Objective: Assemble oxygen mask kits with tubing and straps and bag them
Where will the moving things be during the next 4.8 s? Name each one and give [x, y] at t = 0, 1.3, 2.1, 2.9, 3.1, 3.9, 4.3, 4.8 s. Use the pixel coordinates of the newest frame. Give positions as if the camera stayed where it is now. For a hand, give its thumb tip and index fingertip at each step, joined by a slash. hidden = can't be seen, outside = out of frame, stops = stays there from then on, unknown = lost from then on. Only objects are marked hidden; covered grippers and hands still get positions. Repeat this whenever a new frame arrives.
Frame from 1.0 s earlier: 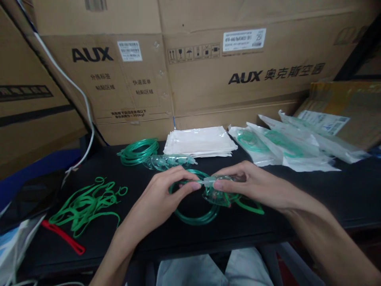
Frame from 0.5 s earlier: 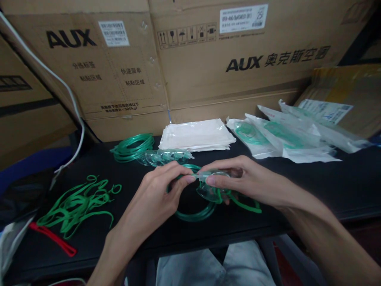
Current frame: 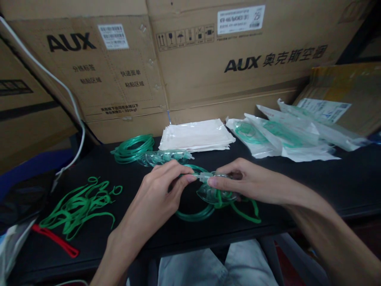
clear oxygen mask with green strap: [214, 189] [213, 175] [218, 181] [213, 179] [212, 181] [211, 183] [210, 179] [209, 176]
coiled green oxygen tubing: [194, 196] [191, 198] [193, 198] [192, 198] [192, 199] [193, 208] [191, 210] [190, 211]
left hand: [191, 177]/[195, 179] [189, 175]/[194, 177] [191, 179]/[197, 182] [188, 172]/[195, 167] [186, 173]/[193, 172] [185, 173]/[193, 176] [186, 173]/[192, 176] [184, 168]/[192, 168]
right hand: [204, 184]/[224, 197] [201, 183]/[199, 177] [203, 191]/[212, 195] [201, 183]/[210, 192] [203, 184]/[216, 194] [201, 182]/[210, 194] [200, 182]/[200, 186] [198, 173]/[207, 186]

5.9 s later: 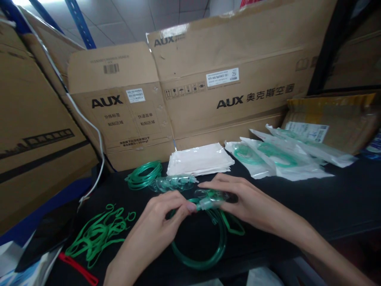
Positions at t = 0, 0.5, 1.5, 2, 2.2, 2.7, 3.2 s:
clear oxygen mask with green strap: [213, 199] [217, 220] [246, 241] [248, 200] [246, 192] [223, 197] [236, 175]
coiled green oxygen tubing: [199, 236] [198, 233] [217, 262] [235, 243] [240, 229] [235, 247] [250, 213]
left hand: [193, 205]/[197, 217] [187, 213]/[188, 200] [225, 235]/[223, 202] [212, 213]/[211, 210] [228, 225]/[235, 226] [239, 244]/[248, 252] [245, 254]/[254, 251]
right hand: [213, 204]/[196, 186] [240, 218]/[222, 204] unknown

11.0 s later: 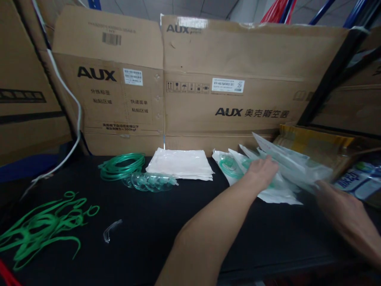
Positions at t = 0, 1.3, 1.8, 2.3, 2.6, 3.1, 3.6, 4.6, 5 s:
white and clear packaging bag: [292, 163] [273, 163] stops
clear oxygen mask without strap: hidden hidden hidden hidden hidden [161, 184] [169, 241] [171, 239] [174, 233]
bent metal nose clip: [111, 230] [111, 230] [111, 230] [111, 230] [111, 230] [111, 230] [111, 230] [139, 227] [145, 230]
left hand: [267, 168]/[274, 169] [241, 192]/[241, 183] [268, 265]/[266, 252] [212, 283]/[214, 267] [157, 194]/[165, 185] [150, 183]/[156, 181] [124, 210]/[124, 208] [138, 222]/[134, 227] [109, 255]/[122, 240]
right hand: [319, 189]/[312, 191] [264, 190]/[259, 187] [261, 208]/[248, 197] [169, 195]/[163, 176] [164, 188]/[157, 179] [172, 182]/[169, 177] [178, 241]/[164, 228] [178, 242]/[167, 224] [179, 237]/[170, 222]

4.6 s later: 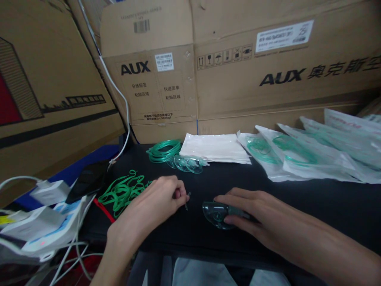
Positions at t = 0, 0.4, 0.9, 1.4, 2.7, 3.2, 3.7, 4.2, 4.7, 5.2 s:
clear oxygen mask without strap: [220, 214] [223, 210] [224, 205] [225, 194] [227, 177] [231, 176] [233, 171] [235, 172] [238, 175] [236, 176]
bent metal nose clip: [188, 200] [193, 203] [192, 203] hidden [211, 167] [218, 165] [216, 162] [220, 168] [222, 169] [224, 170]
left hand: [186, 196]/[183, 200] [169, 218]/[176, 209] [184, 213]/[191, 203] [203, 188]/[205, 196] [214, 166]/[216, 180] [220, 164]/[222, 179] [222, 164]/[221, 177] [224, 171]/[224, 171] [226, 170]/[222, 172] [225, 172]/[226, 173]
right hand: [227, 219]/[214, 201] [229, 215]/[217, 199] [229, 211]/[216, 193] [227, 202]/[219, 190] [225, 183]/[212, 171] [221, 176]/[219, 160] [224, 171]/[223, 147] [223, 181]/[222, 159] [231, 174]/[226, 171] [230, 174]/[229, 171]

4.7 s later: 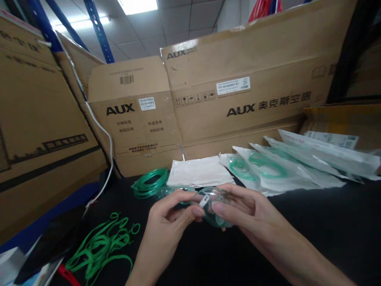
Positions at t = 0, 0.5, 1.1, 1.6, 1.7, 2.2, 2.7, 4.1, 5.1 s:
clear oxygen mask without strap: [217, 207] [216, 207] [220, 214] [213, 222] [213, 224] [220, 253] [214, 244] [214, 233] [208, 218]
bent metal nose clip: [204, 201] [208, 201] [216, 216] [211, 231] [211, 233] [222, 274] [215, 261] [218, 251] [213, 233]
left hand: [205, 204]/[205, 204] [207, 204]/[208, 205] [212, 218]/[210, 225] [215, 241]/[212, 235] [214, 243]/[212, 238] [202, 250]/[217, 275] [218, 259]/[215, 260] [228, 262]/[218, 258] [205, 228]/[212, 243]
right hand: [209, 208]/[207, 204] [211, 207]/[209, 204] [220, 226]/[221, 219] [221, 225]/[216, 229] [223, 225]/[218, 228] [231, 249]/[225, 266] [230, 253]/[222, 256] [222, 257]/[218, 251] [216, 234]/[211, 245]

